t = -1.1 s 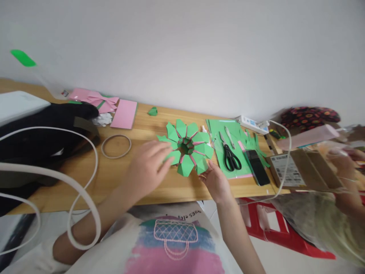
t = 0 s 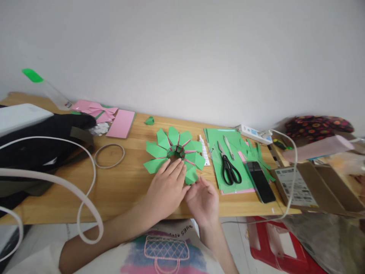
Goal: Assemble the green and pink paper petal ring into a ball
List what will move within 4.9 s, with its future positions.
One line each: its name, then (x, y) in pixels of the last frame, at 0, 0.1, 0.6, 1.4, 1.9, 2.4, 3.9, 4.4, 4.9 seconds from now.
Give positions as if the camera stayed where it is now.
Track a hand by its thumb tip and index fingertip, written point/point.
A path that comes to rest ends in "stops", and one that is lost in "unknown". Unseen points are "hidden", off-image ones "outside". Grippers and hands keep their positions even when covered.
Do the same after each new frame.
green and pink paper petal ring: (176, 155) (175, 154) (176, 154) (177, 154) (172, 156) (170, 156) (166, 119) (172, 112) (172, 125)
left hand: (189, 181)/(186, 167) (189, 181)/(185, 166) (188, 181)/(187, 167) (168, 155)/(169, 146) (123, 149)/(132, 138) (147, 164)/(151, 154) (137, 104)/(170, 110) (153, 105)/(169, 106) unknown
right hand: (198, 176)/(200, 177) (197, 175)/(199, 174) (199, 174)/(196, 172) (210, 169)/(210, 166) (153, 154)/(160, 133) (164, 143)/(169, 128) (177, 164)/(183, 140) (205, 135)/(202, 124) (188, 137)/(185, 133)

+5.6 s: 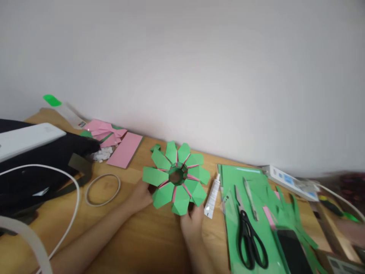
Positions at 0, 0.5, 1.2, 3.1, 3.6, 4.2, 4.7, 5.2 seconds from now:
green and pink paper petal ring: (177, 176) (181, 184) (186, 199) hidden outside outside (158, 201) (192, 215)
left hand: (168, 193)/(168, 180) (165, 194)/(167, 189) outside/(140, 181) unknown
right hand: (180, 200)/(184, 187) (181, 202)/(191, 189) (178, 231)/(180, 198) unknown

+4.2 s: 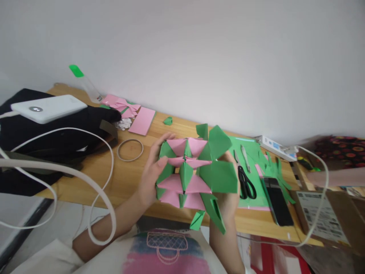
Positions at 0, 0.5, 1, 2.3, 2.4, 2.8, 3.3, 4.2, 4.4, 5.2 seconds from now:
green and pink paper petal ring: (195, 174) (180, 152) (210, 156) (198, 148) (196, 148) (194, 146) (199, 150) (201, 167) (200, 171) (201, 167)
left hand: (165, 155)/(169, 135) (164, 142)/(179, 138) (181, 162)/(192, 165) (189, 155)/(188, 152) (187, 148)/(188, 148) (178, 148)/(181, 147) unknown
right hand: (221, 165)/(216, 148) (211, 172)/(210, 171) (230, 174)/(218, 164) (226, 158)/(221, 152) (224, 156)/(223, 151) (218, 158)/(212, 151) (226, 166)/(221, 168) (223, 178)/(222, 176) (223, 179)/(222, 178) (213, 174)/(215, 183)

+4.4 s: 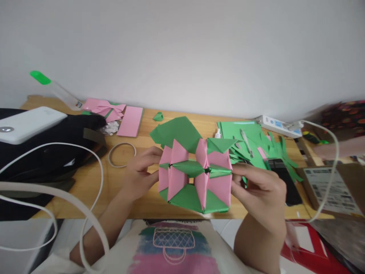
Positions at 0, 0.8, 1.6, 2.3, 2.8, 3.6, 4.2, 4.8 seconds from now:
green and pink paper petal ring: (194, 170) (196, 165) (195, 171) (191, 154) (191, 168) stops
left hand: (174, 170)/(172, 165) (182, 168)/(181, 164) (184, 172)/(183, 173) (167, 156)/(168, 161) (138, 160)/(150, 157) (189, 189)/(185, 164) (185, 180)/(182, 155) (163, 166)/(166, 160)
right hand: (221, 175)/(219, 175) (210, 170)/(213, 179) unknown

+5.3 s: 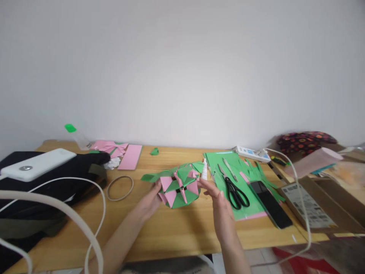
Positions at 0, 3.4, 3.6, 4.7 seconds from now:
green and pink paper petal ring: (177, 186) (182, 126) (183, 119) (185, 132)
right hand: (217, 189)/(200, 179) (207, 135)/(205, 136) (204, 134)/(203, 140) (190, 149)/(186, 142)

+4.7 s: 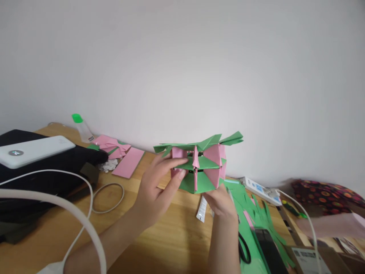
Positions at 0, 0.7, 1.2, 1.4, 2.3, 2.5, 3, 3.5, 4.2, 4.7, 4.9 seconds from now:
green and pink paper petal ring: (197, 162) (190, 176) (195, 181) (196, 182) (195, 183) (196, 182) (195, 180) (194, 180) (174, 217) (179, 213) (179, 207)
left hand: (181, 171)/(190, 160) (182, 177)/(191, 178) (192, 183)/(196, 185) (190, 186)/(197, 186) (190, 188)/(198, 185) (192, 187)/(194, 183) (197, 187)/(194, 183) (196, 185)/(193, 179) (163, 226)/(167, 224) (165, 217)/(166, 220) (165, 213)/(166, 218)
right hand: (198, 184)/(194, 169) (216, 187)/(213, 186) (209, 193)/(204, 191) (210, 193)/(205, 194) (207, 196)/(205, 194) (207, 195)/(204, 194) (209, 191)/(205, 198) (206, 189)/(204, 197) (192, 213)/(191, 225) (185, 223)/(179, 229) (183, 219)/(178, 224)

